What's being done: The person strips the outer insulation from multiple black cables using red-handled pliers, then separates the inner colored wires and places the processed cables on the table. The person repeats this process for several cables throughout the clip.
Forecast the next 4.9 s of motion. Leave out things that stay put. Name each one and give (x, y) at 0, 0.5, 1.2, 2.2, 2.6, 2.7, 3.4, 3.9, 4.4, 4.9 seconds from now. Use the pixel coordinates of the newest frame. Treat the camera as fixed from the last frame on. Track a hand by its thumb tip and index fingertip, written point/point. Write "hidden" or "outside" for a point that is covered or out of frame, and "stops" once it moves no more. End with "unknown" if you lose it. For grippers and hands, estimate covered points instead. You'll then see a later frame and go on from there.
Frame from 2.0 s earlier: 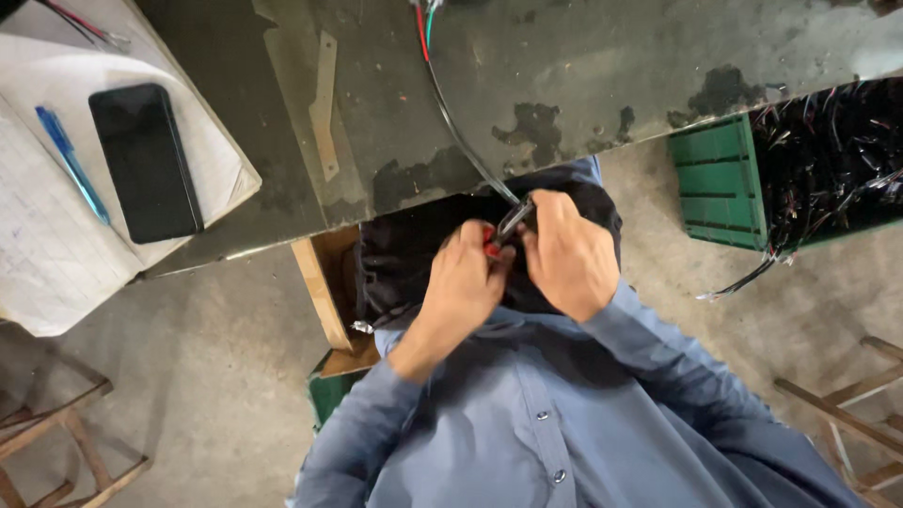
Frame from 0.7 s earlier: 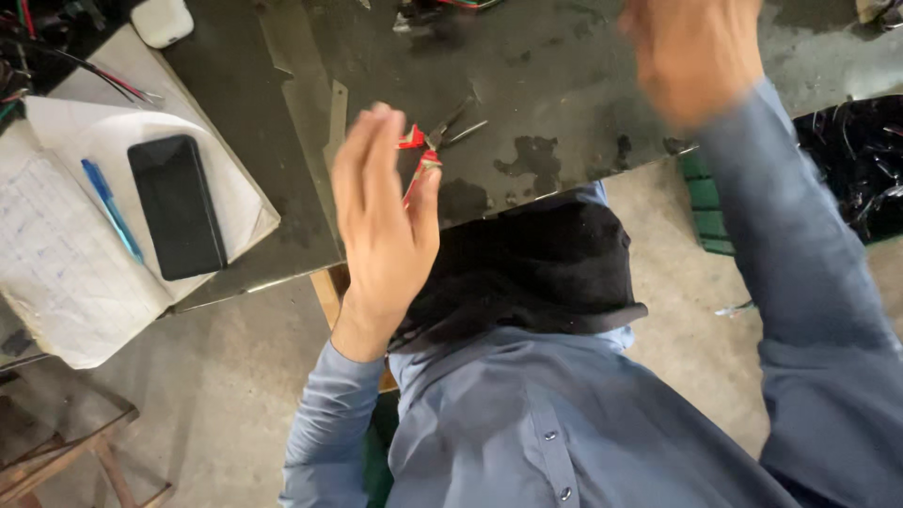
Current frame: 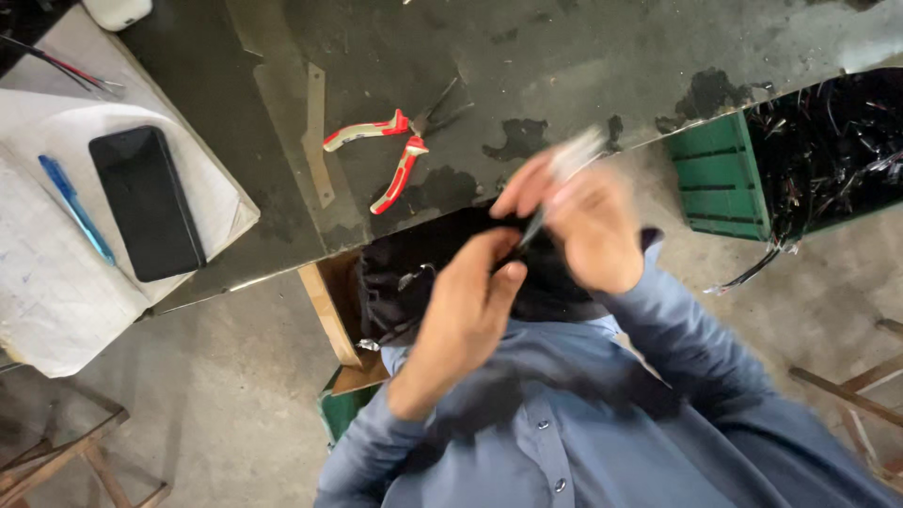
red-handled pliers: (411, 137) (411, 137) (411, 137) (411, 137) (411, 137) (411, 137) (411, 137) (411, 137) (478, 277) (480, 267)
black cable with switch and colored wires: (531, 230) (363, 189) (405, 153) (377, 172) (365, 260) (365, 275) (370, 241) (447, 131) (442, 171) (424, 183)
left hand: (510, 262)/(501, 246) (397, 211)/(429, 213) (468, 226)/(453, 202) (476, 262)/(454, 229) (484, 260)/(476, 241) (482, 265)/(473, 238) (479, 274)/(484, 245) (469, 205)/(426, 137) (489, 294)/(481, 272) (485, 280)/(474, 263)
right hand: (576, 148)/(546, 174) (486, 298)/(476, 265) (486, 254)/(483, 229) (477, 282)/(469, 250) (486, 266)/(485, 245) (492, 271)/(486, 249) (493, 273)/(494, 283) (511, 252)/(509, 221) (526, 264)/(514, 235) (507, 252)/(504, 219)

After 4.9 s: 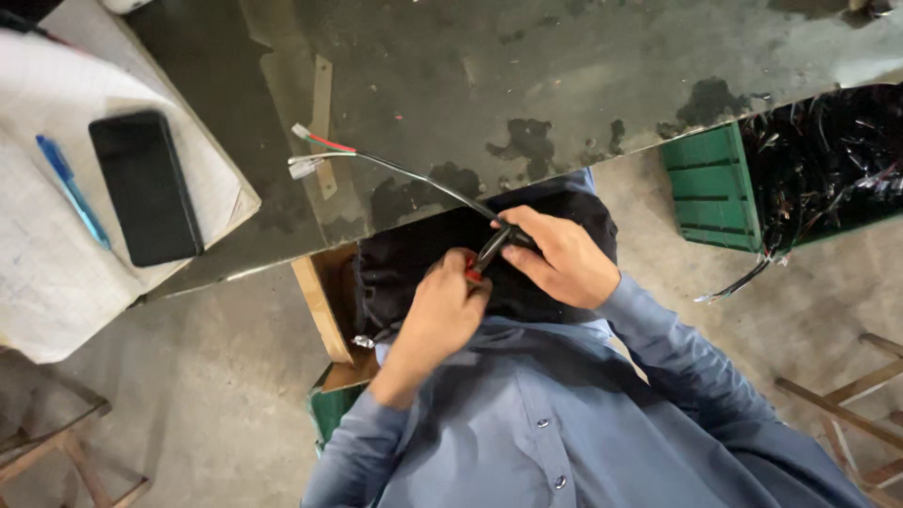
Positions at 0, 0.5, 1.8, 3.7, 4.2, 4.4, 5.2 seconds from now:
red-handled pliers: (478, 265) (479, 261) (436, 145) (426, 133) (429, 127) (436, 118) (434, 115)
bunch of wired key switches: hidden hidden outside outside (412, 10) (422, 16) (422, 16)
left hand: (482, 279)/(471, 261) (490, 273)/(474, 259) (465, 150)/(420, 114) (462, 144)/(415, 107) (459, 160)/(420, 121) (465, 144)/(424, 107) (463, 136)/(420, 104)
right hand: (506, 251)/(503, 217) (518, 243)/(519, 210) outside outside (476, 73)/outside outside outside

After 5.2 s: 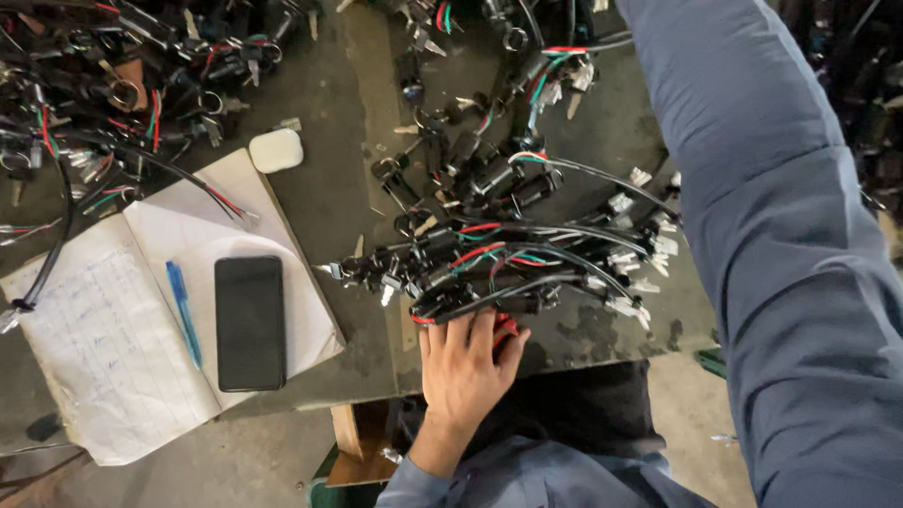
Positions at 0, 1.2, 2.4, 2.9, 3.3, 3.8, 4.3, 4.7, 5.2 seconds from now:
red-handled pliers: (505, 326) (490, 304) (561, 452) stops
bunch of wired key switches: (501, 240) (531, 219) (521, 273) stops
black cable with switch and colored wires: hidden hidden (451, 343) (534, 396) (592, 422) (469, 370) (483, 337) (498, 385) (478, 338)
left hand: (523, 332)/(490, 303) (486, 311)/(481, 282) (409, 431)/(420, 401) (500, 462)/(517, 453) (552, 469)/(544, 430) (473, 452)/(498, 456) (532, 429)/(528, 398) (528, 432)/(512, 401) (534, 446)/(522, 411)
right hand: (520, 103)/(510, 30) (588, 272)/(582, 219) (555, 304)/(567, 261) (543, 353)/(524, 313) (589, 408)/(567, 398) (533, 469)/(524, 445) (537, 441)/(539, 404) (533, 452)/(542, 410) (534, 471)/(537, 428)

